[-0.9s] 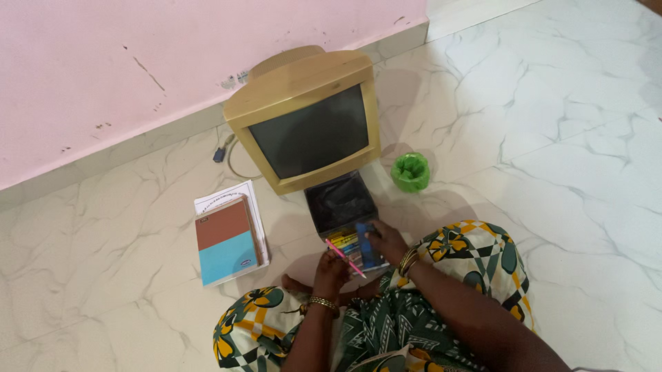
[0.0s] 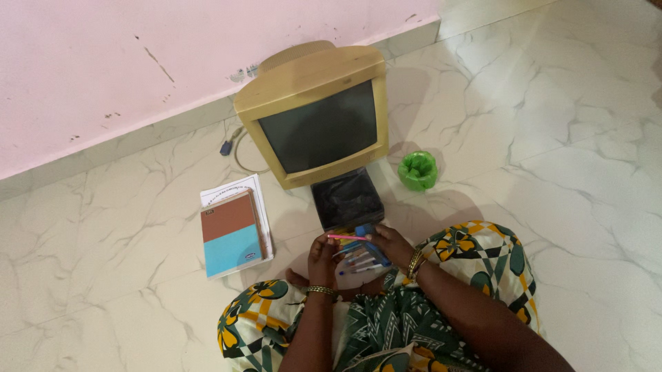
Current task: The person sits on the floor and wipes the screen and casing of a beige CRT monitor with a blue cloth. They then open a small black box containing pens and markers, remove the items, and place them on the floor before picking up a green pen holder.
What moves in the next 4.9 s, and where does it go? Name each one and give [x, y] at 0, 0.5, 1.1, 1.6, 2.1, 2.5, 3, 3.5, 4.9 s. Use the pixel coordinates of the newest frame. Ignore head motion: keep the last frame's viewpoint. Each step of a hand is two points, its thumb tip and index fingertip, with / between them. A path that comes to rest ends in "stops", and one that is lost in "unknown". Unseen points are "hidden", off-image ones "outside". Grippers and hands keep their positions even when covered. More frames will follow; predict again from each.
pink pen: [349, 238] [360, 232] [365, 229] [356, 233] [350, 230] [355, 230] [345, 248] [344, 248] [349, 250]
blue cloth: [369, 240] [384, 231] [402, 211] [367, 235] [358, 250] [359, 254] [356, 263] stops
left hand: [331, 238]/[331, 233] [337, 244]/[339, 246] [356, 253]/[358, 257] [359, 249]/[363, 254] [356, 254]/[360, 250] [362, 261]/[359, 254] [329, 240]/[331, 242] [329, 240]/[330, 244] [352, 250]/[350, 252]
right hand: [367, 235]/[365, 239] [380, 220]/[375, 216] [404, 203]/[400, 197] [370, 236]/[372, 230] [362, 239]/[360, 223] [360, 245]/[357, 244] [351, 254]/[354, 248] [353, 256]/[357, 254] [356, 256]/[354, 250]

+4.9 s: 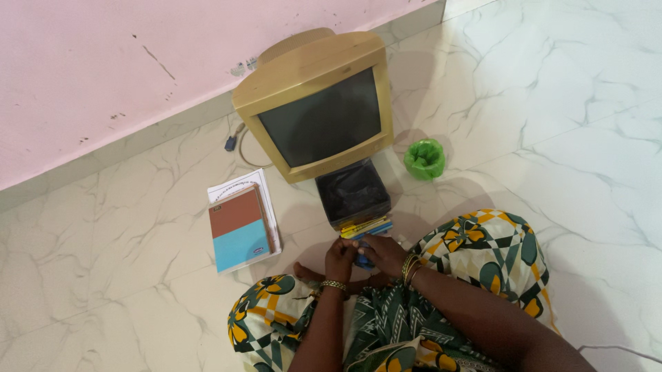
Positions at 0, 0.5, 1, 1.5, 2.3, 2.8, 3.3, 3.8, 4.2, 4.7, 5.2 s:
pink pen: [353, 243] [344, 242] [342, 239] [352, 242] [352, 242] [344, 240] [351, 241] [355, 243] [353, 242] [341, 239] [371, 247]
blue cloth: [363, 257] [362, 259] [363, 261] [363, 261] [361, 257] [364, 259] [365, 261] [364, 259] [362, 258] [365, 259] [386, 229]
left hand: [356, 243]/[355, 244] [321, 234]/[324, 234] [320, 228]/[323, 227] [352, 240]/[357, 240] [350, 239]/[349, 244] [323, 232]/[324, 231] [337, 233]/[342, 233] [356, 242]/[361, 241] [350, 239]/[354, 238] [318, 235]/[319, 231] [359, 252]/[359, 257]
right hand: [360, 249]/[358, 243] [357, 251]/[362, 249] [359, 250]/[356, 251] [360, 247]/[353, 238] [358, 250]/[362, 244] [360, 251]/[361, 247] [361, 252]/[362, 250] [360, 244]/[353, 239] [358, 244]/[358, 249] [360, 246]/[362, 248] [383, 216]/[383, 218]

